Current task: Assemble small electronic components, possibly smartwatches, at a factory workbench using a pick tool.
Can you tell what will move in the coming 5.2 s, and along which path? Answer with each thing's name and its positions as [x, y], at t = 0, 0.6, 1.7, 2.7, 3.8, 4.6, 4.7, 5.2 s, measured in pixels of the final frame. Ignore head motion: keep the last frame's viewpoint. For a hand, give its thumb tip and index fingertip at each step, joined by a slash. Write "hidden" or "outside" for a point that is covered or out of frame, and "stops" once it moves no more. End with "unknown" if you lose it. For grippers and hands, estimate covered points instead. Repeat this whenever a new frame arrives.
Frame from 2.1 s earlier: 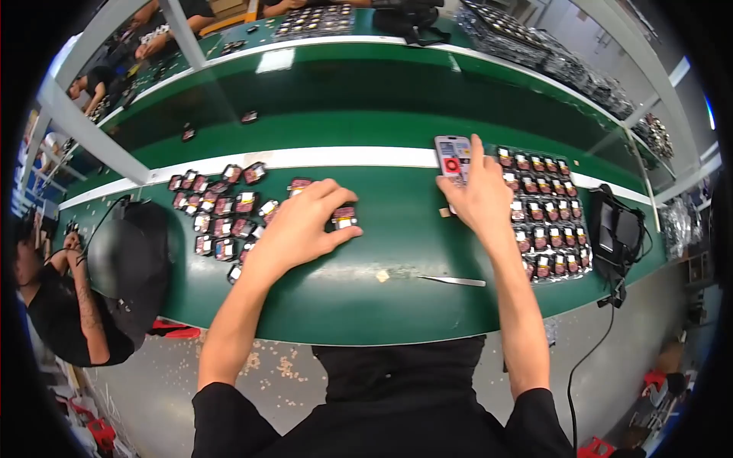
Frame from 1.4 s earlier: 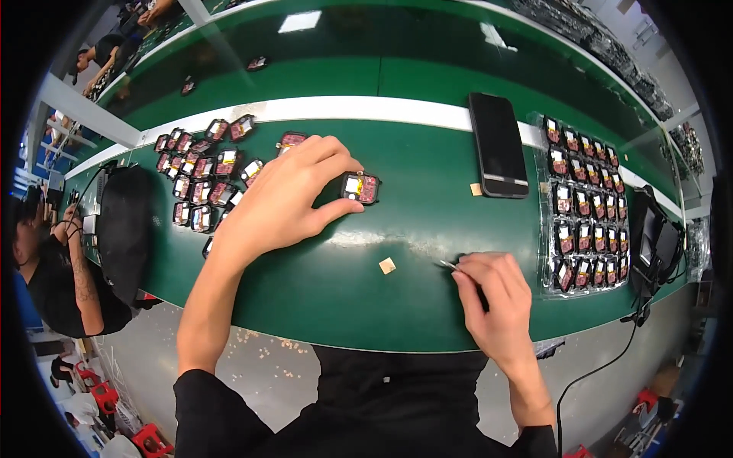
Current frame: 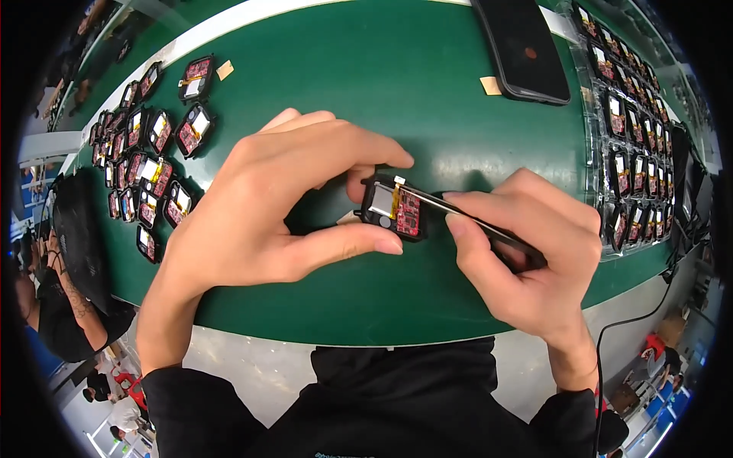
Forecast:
metal tweezers: [470, 220] [444, 210] [471, 231] [464, 226] [499, 240] [480, 241] [470, 221] [519, 243]
black smartwatch case with red circuit board: [393, 210] [393, 207] [388, 219] [386, 216] [385, 215] [540, 169] stops
black smartwatch case with red circuit board: [167, 9] [167, 9] [167, 9] [167, 9] [167, 9] outside outside hidden
left hand: [385, 261]/[391, 166] [383, 260]/[381, 174] [372, 273]/[377, 189] [373, 272]/[375, 184] [369, 245]/[386, 184] outside outside [221, 76]/[224, 52]
right hand: [464, 221]/[456, 199] [458, 224]/[451, 191] [461, 228]/[449, 205] [459, 228]/[446, 208] [481, 243]/[488, 221] [452, 266]/[458, 237] [445, 255]/[460, 209] [501, 280]/[506, 275]

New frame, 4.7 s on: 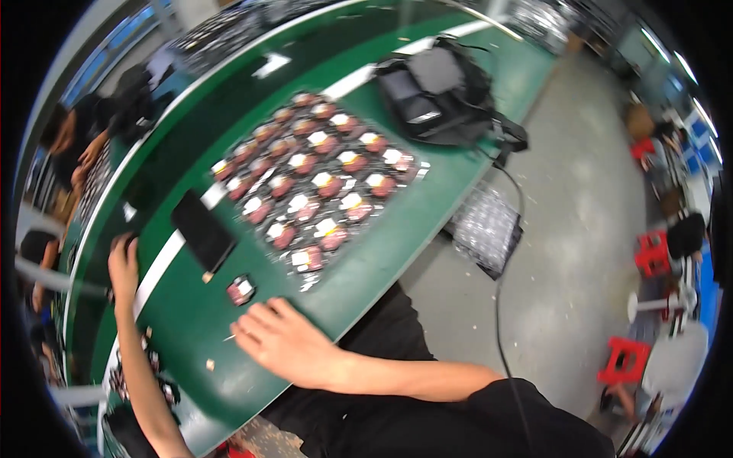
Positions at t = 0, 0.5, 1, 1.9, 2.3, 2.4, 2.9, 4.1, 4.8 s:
metal tweezers: [238, 334] [263, 326] stops
black smartwatch case with red circuit board: [240, 291] [240, 291] [240, 291] [240, 291] [240, 291] [240, 291] [240, 291] [263, 198] [307, 157]
black smartwatch case with red circuit board: [124, 239] hidden hidden hidden hidden hidden hidden hidden [180, 361]
clear plastic tray: [486, 227] [486, 227] [485, 229] [563, 218] [622, 132] [559, 106] [337, 165] [320, 180] [315, 178]
left hand: [133, 239]/[133, 232] [155, 330]/[148, 319] [168, 363]/[164, 357] [178, 351]/[170, 343] [194, 352]/[187, 341] [195, 355]/[188, 344] [223, 357]/[205, 344] [272, 215]/[267, 170] [315, 204]/[286, 149]
right hand: [264, 351]/[248, 329] [441, 301]/[444, 294] [438, 238]/[446, 230] [589, 226]/[600, 211] unknown

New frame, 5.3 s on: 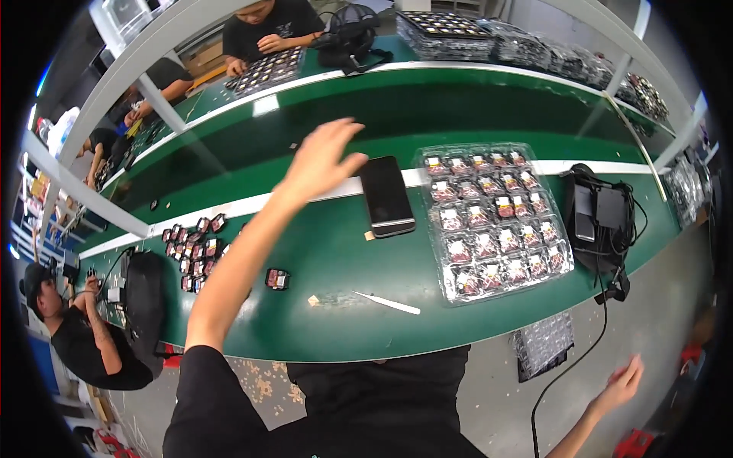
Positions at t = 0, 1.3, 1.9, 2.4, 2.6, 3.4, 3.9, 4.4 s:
metal tweezers: [388, 302] [413, 301] [390, 293] [383, 304] [381, 303] [379, 302] [373, 300] [383, 306]
black smartwatch case with red circuit board: [294, 147] [300, 280] [331, 290] [342, 292] [342, 293] [343, 291] [342, 290] [340, 296]
left hand: [362, 162]/[358, 128] [355, 302]/[360, 264] [347, 324]/[352, 287] [344, 325]/[349, 287] [342, 327]/[348, 288] [345, 325]/[347, 285] [344, 325]/[347, 288] [336, 330]/[345, 293]
right hand: [630, 361]/[625, 355] [415, 313]/[410, 299] [387, 298]/[387, 290] [384, 307]/[380, 300] [383, 308]/[378, 301] [387, 307]/[380, 293] [381, 306]/[374, 293] [383, 309]/[377, 298]

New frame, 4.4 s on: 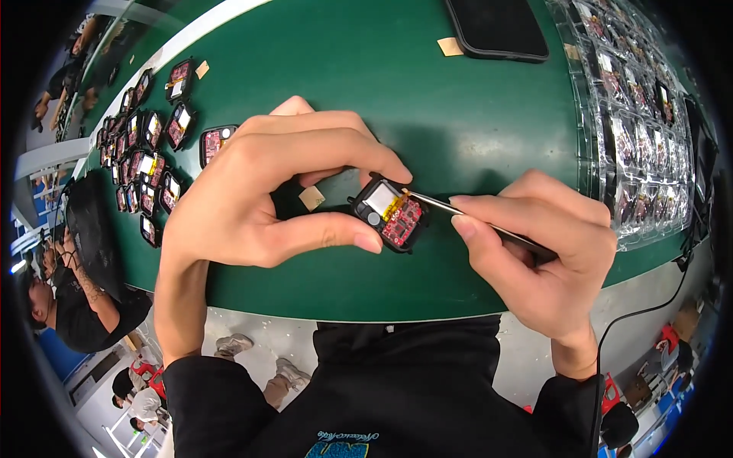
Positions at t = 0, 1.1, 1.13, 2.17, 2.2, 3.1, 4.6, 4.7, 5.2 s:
metal tweezers: [479, 223] [476, 228] [477, 228] [451, 221] [454, 223] [479, 254] [500, 235] [504, 235] [516, 240]
black smartwatch case with red circuit board: [389, 213] [391, 219] [391, 219] [382, 214] [383, 215] [581, 11] [648, 52] stops
black smartwatch case with red circuit board: hidden hidden hidden hidden hidden hidden [167, 22] [196, 23] [369, 126]
left hand: [365, 267]/[384, 177] [376, 269]/[384, 188] [375, 269]/[383, 187] [369, 263]/[380, 186] [367, 262]/[380, 185] [550, 45]/outside [174, 14]/[168, 12] [195, 2]/outside [348, 105]/[361, 73]
right hand: [467, 221]/[462, 200] [461, 222]/[451, 202] [461, 222]/[451, 203] [460, 228]/[455, 210] [460, 226]/[451, 208] [463, 258]/[464, 238] [479, 233]/[486, 211] [482, 232]/[487, 209] [494, 236]/[504, 211]

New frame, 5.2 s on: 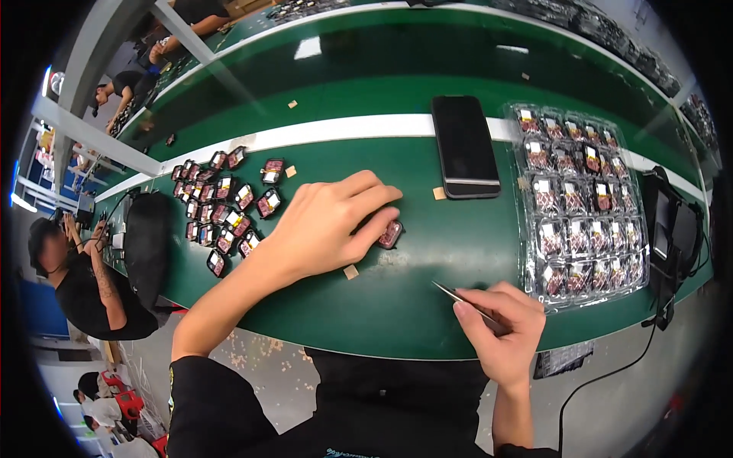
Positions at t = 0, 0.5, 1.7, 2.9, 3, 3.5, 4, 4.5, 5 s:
metal tweezers: [471, 307] [470, 303] [449, 293] [445, 296] [444, 296] [444, 299] [442, 299] [450, 283] [409, 288]
black smartwatch case with red circuit board: [389, 235] [387, 231] [401, 277] [395, 284] stops
left hand: [379, 220]/[389, 202] [373, 257]/[392, 210] [389, 306]/[405, 259] [380, 310]/[398, 264] [379, 309]/[397, 266] [382, 310]/[397, 271] [382, 309]/[396, 271] [385, 303]/[403, 269] [369, 295]/[403, 250]
right hand: [457, 305]/[463, 288] [457, 301]/[462, 284] [443, 295]/[444, 281] [439, 295]/[436, 284] [438, 296]/[435, 284] [437, 297]/[434, 286] [435, 298]/[430, 286] [439, 285]/[445, 271] [389, 297]/[406, 268]

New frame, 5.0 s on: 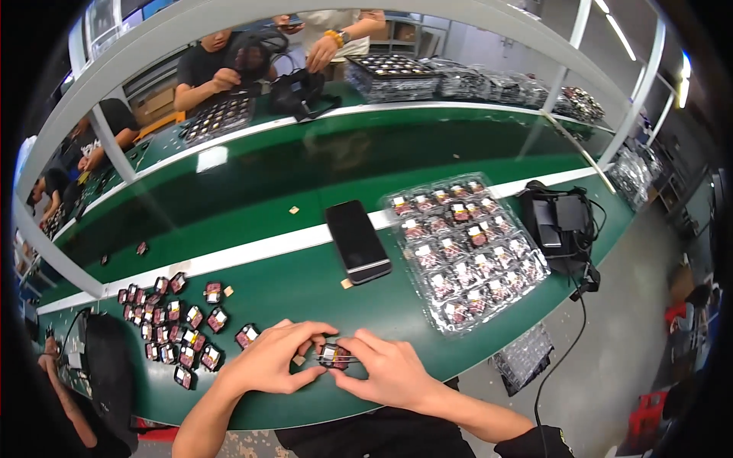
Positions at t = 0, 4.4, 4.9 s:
metal tweezers: [349, 360] [211, 236] [205, 232]
black smartwatch case with red circuit board: [142, 247] [142, 247] [158, 242]
right hand: [337, 371]/[342, 345] [201, 248]/[216, 226] [202, 237]/[216, 226]

